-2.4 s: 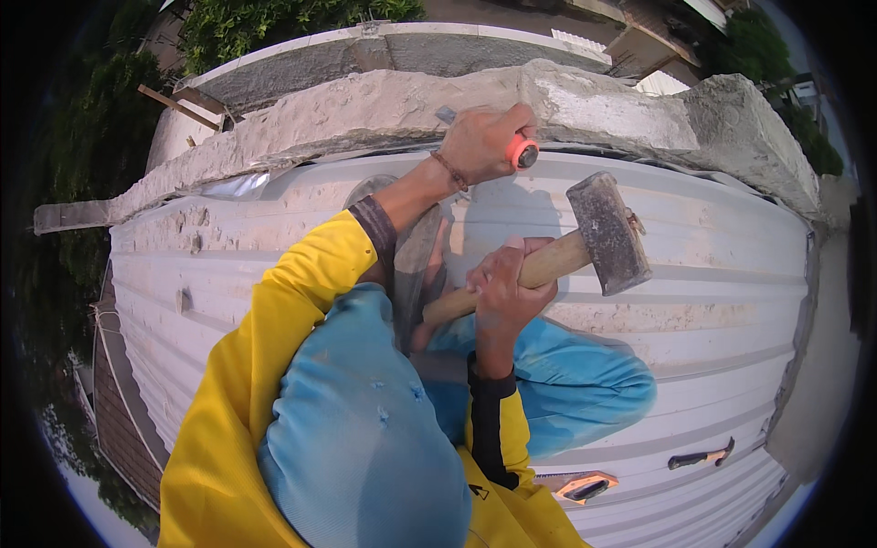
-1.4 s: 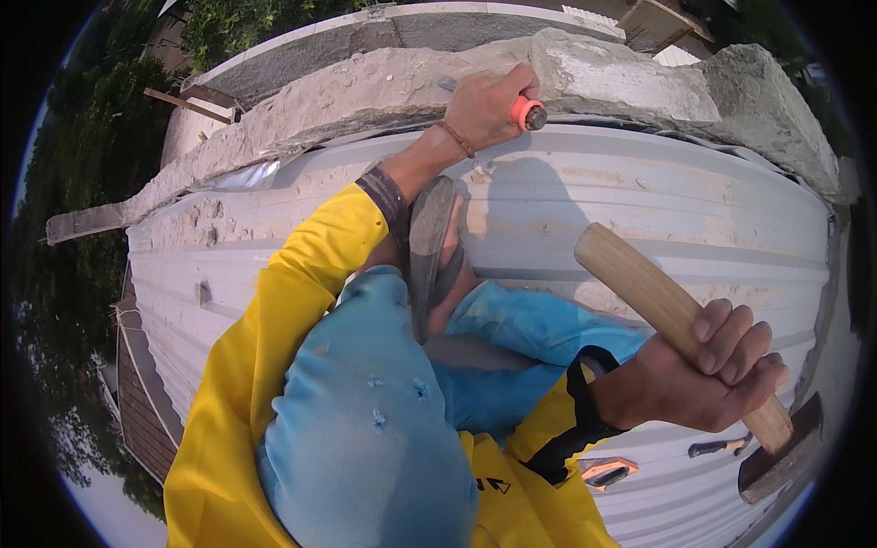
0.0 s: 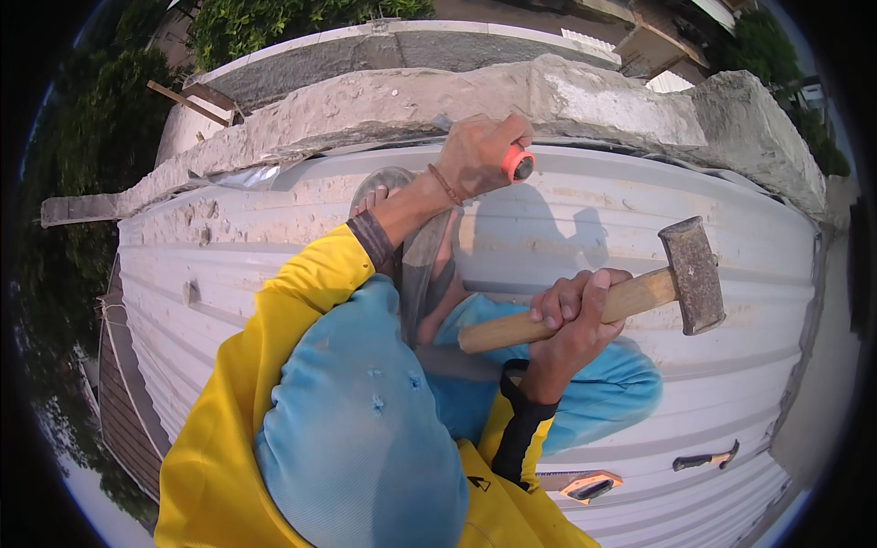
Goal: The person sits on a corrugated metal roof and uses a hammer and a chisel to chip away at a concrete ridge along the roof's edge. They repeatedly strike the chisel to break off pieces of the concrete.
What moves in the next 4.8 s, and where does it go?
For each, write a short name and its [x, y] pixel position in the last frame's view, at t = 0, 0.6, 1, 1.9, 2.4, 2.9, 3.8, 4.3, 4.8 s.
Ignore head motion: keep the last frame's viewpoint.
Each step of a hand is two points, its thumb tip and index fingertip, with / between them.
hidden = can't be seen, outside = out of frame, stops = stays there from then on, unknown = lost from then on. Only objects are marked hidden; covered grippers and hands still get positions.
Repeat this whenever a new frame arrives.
wooden-handled sledge hammer: [630, 296] [511, 233] [650, 333] [619, 261] [531, 226] [503, 212] [667, 278] [558, 216] [519, 193]
steel chisel with orange grip: [496, 151] [473, 127] [484, 127] [474, 118] [464, 118] [466, 113] [470, 116] [464, 107] [464, 106]
left hand: [521, 156]/[522, 143] [501, 134]/[497, 115] [507, 134]/[503, 113] [498, 117]/[495, 105] [494, 123]/[488, 109] [494, 121]/[490, 108] [496, 118]/[491, 101] [491, 104]/[483, 88] [488, 103]/[483, 88]
right hand: [602, 271]/[595, 278] [480, 232]/[486, 243] [640, 270]/[615, 290] [584, 242]/[578, 249] [493, 221]/[499, 232] [467, 209]/[474, 221] [647, 243]/[639, 251] [518, 205]/[522, 216] [484, 186]/[495, 198]

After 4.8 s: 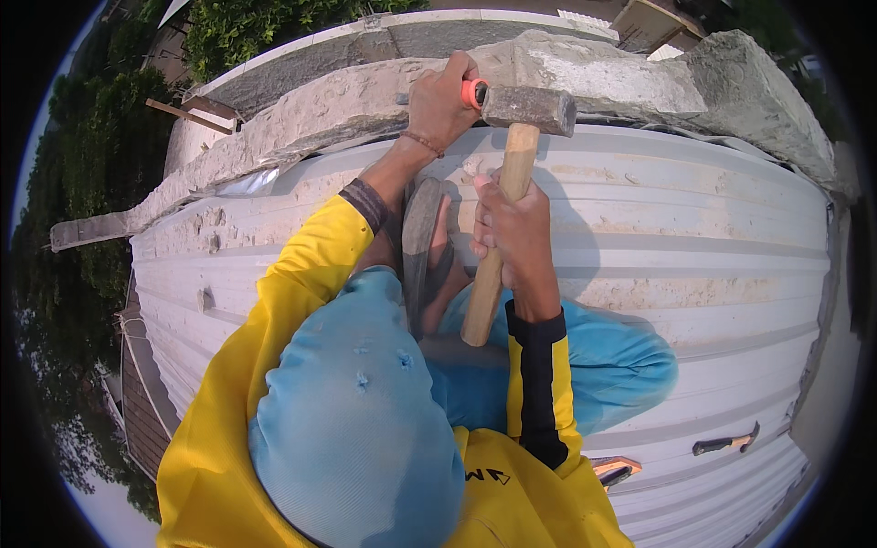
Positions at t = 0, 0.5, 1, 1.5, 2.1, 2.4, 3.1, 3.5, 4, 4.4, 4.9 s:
wooden-handled sledge hammer: [513, 178] [619, 202] [728, 257] [529, 203] [536, 207] [624, 220] [676, 206] [497, 175] [541, 155] [733, 240] [536, 177]
steel chisel with orange grip: [454, 95] [467, 95] [460, 95] [408, 122] [386, 35] [437, 80] [435, 90] [432, 91] [441, 87] [436, 88] [427, 85]
left hand: [478, 90]/[471, 75] [488, 92]/[481, 75] [484, 97]/[477, 81] [438, 105]/[427, 100] [415, 19]/[404, 16] [461, 78]/[455, 64] [459, 86]/[449, 70] [454, 82]/[445, 64] [462, 82]/[452, 68] [464, 82]/[450, 69] [448, 80]/[437, 66]
right hand: [476, 174]/[488, 185] [583, 161]/[581, 178] [752, 213]/[743, 222] [500, 200]/[508, 205] [504, 194]/[513, 204] [590, 193]/[593, 204] [669, 161]/[663, 176] [462, 175]/[474, 183] [495, 145]/[510, 152] [787, 203]/[774, 225] [503, 164]/[511, 172]

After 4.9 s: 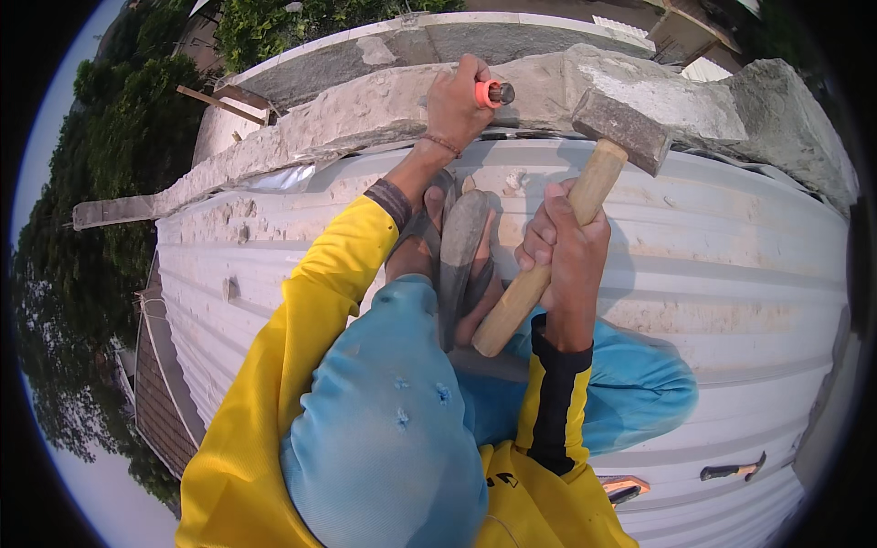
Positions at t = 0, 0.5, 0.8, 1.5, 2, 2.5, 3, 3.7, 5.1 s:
wooden-handled sledge hammer: [582, 201] [531, 190] [755, 275] [755, 266] [700, 241] [548, 207] [504, 187] [521, 189] [585, 233]
left hand: [493, 91]/[483, 76] [490, 83]/[482, 70] [494, 92]/[484, 80] [502, 105]/[494, 87] [497, 100]/[489, 84] [491, 99]/[484, 85] [499, 99]/[487, 82] [490, 100]/[477, 86] outside
right hand: [552, 186]/[558, 194] [499, 185]/[510, 190] [824, 250]/[801, 297] [804, 239]/[784, 261] [699, 194]/[698, 209] [520, 198]/[528, 204] [475, 173]/[484, 178] [491, 174]/[499, 178] [570, 216]/[575, 219]

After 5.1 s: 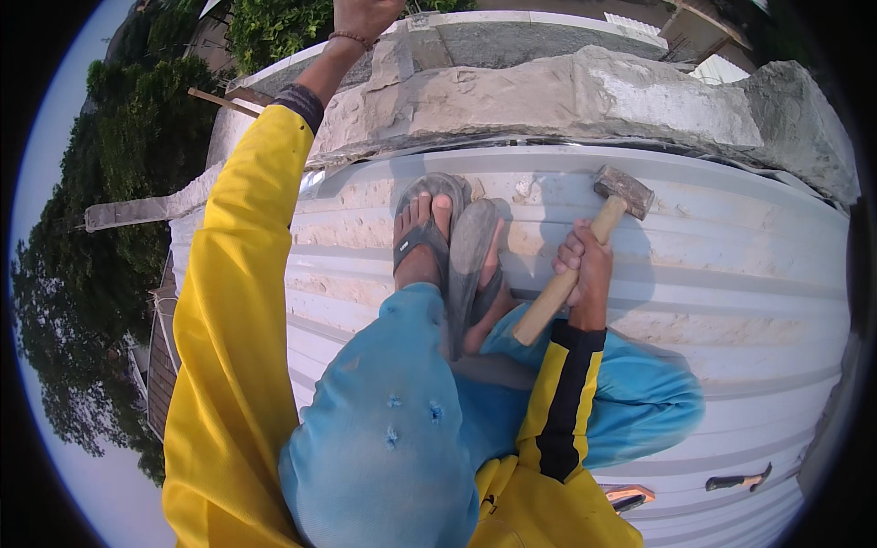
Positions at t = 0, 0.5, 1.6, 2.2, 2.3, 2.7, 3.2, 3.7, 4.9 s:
wooden-handled sledge hammer: [595, 238] [590, 235] [676, 227] [602, 74] [619, 53] [594, 75] [581, 71] [613, 201] [584, 279]
steel chisel with orange grip: hidden [367, 73] [481, 58] [481, 55] [478, 59] [488, 59] [490, 70] [381, 68] [469, 118]
left hand: outside [383, 43]/[371, 46] [541, 56]/[518, 57] [529, 52]/[510, 56] [526, 46]/[505, 54] [533, 55]/[512, 59] [526, 73]/[512, 73] [421, 49]/[404, 48] [508, 137]/[505, 118]
right hand: [580, 221]/[585, 224] [576, 217]/[582, 223] [673, 189]/[657, 203] [561, 42]/[577, 52] [583, 10]/[597, 21] [555, 49]/[567, 54] [548, 72]/[564, 71] [598, 174]/[603, 183] [570, 273]/[574, 274]

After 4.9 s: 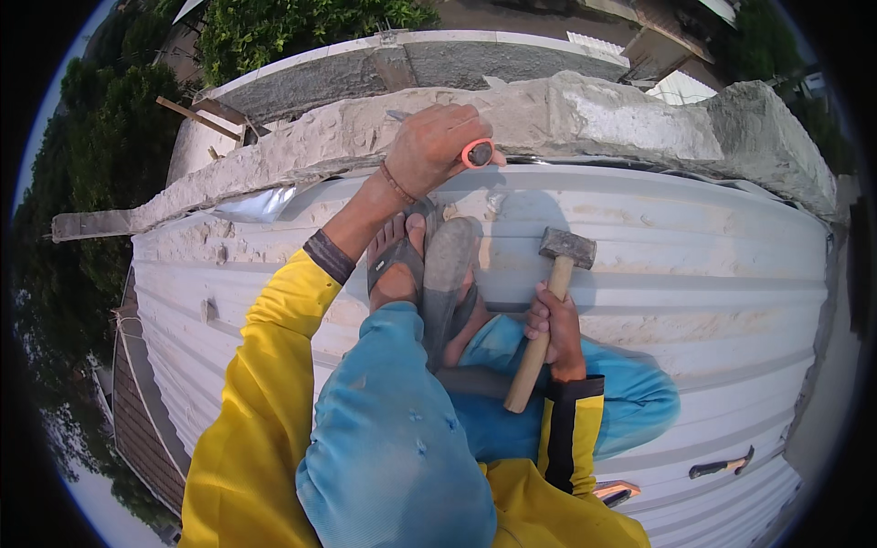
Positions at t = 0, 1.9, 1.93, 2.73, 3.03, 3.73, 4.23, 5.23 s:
wooden-handled sledge hammer: [554, 290] [665, 346] [657, 343] [546, 266] [710, 329] [726, 236] [724, 235] [640, 254]
steel chisel with orange grip: [449, 140] [528, 173] [530, 173] [519, 159] [521, 129] [532, 119] [528, 121] [466, 140]
left hand: [485, 158]/[484, 141] [555, 182]/[555, 174] [556, 183]/[556, 174] [551, 161]/[547, 153] [558, 123]/[544, 116] [552, 113]/[552, 103] [553, 115]/[549, 107] [500, 149]/[496, 136]
right hand: [541, 286]/[544, 286] [646, 306]/[639, 308] [629, 297]/[624, 299] [531, 261]/[539, 256] [703, 290]/[690, 294] [705, 185]/[704, 197] [718, 187]/[714, 209] [613, 235]/[616, 245]

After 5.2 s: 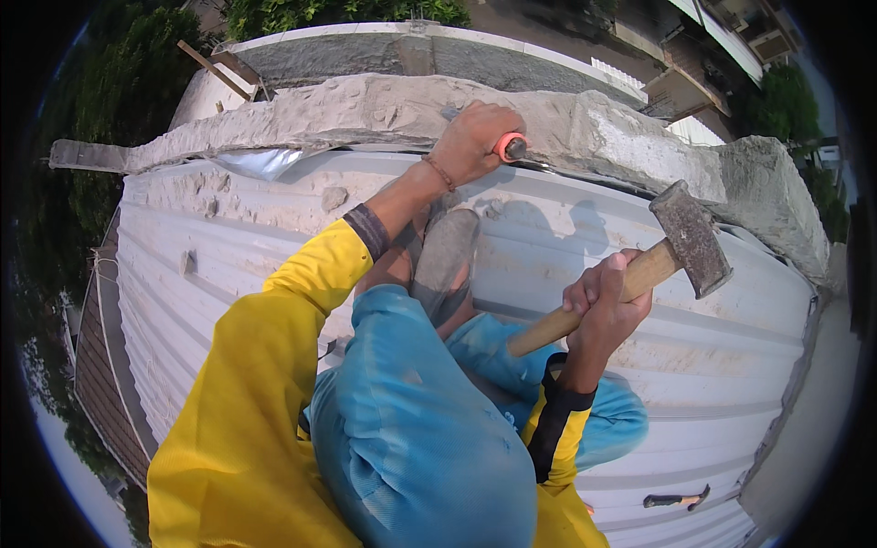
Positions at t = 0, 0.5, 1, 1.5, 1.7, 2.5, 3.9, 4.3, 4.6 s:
wooden-handled sledge hammer: [640, 275] [522, 231] [510, 211] [549, 263] [502, 238] [480, 238] [492, 259] [473, 251] [540, 297]
steel chisel with orange grip: [489, 136] [479, 138] [478, 126] [485, 134] [477, 138] [465, 142] [467, 137] [460, 143] [490, 151]
left hand: [520, 152]/[520, 138] [506, 153]/[512, 136] [515, 144]/[513, 132] [503, 151]/[511, 142] [506, 153]/[503, 143] [501, 160]/[494, 149] [491, 163]/[489, 152] [484, 174]/[489, 161] [514, 181]/[519, 167]
right hand: [618, 253]/[618, 263] [502, 219]/[509, 231] [492, 213]/[499, 224] [516, 226]/[520, 233] [473, 220]/[482, 228] [464, 230]/[469, 243] [454, 228]/[460, 239] [438, 239]/[443, 249] [505, 257]/[512, 273]

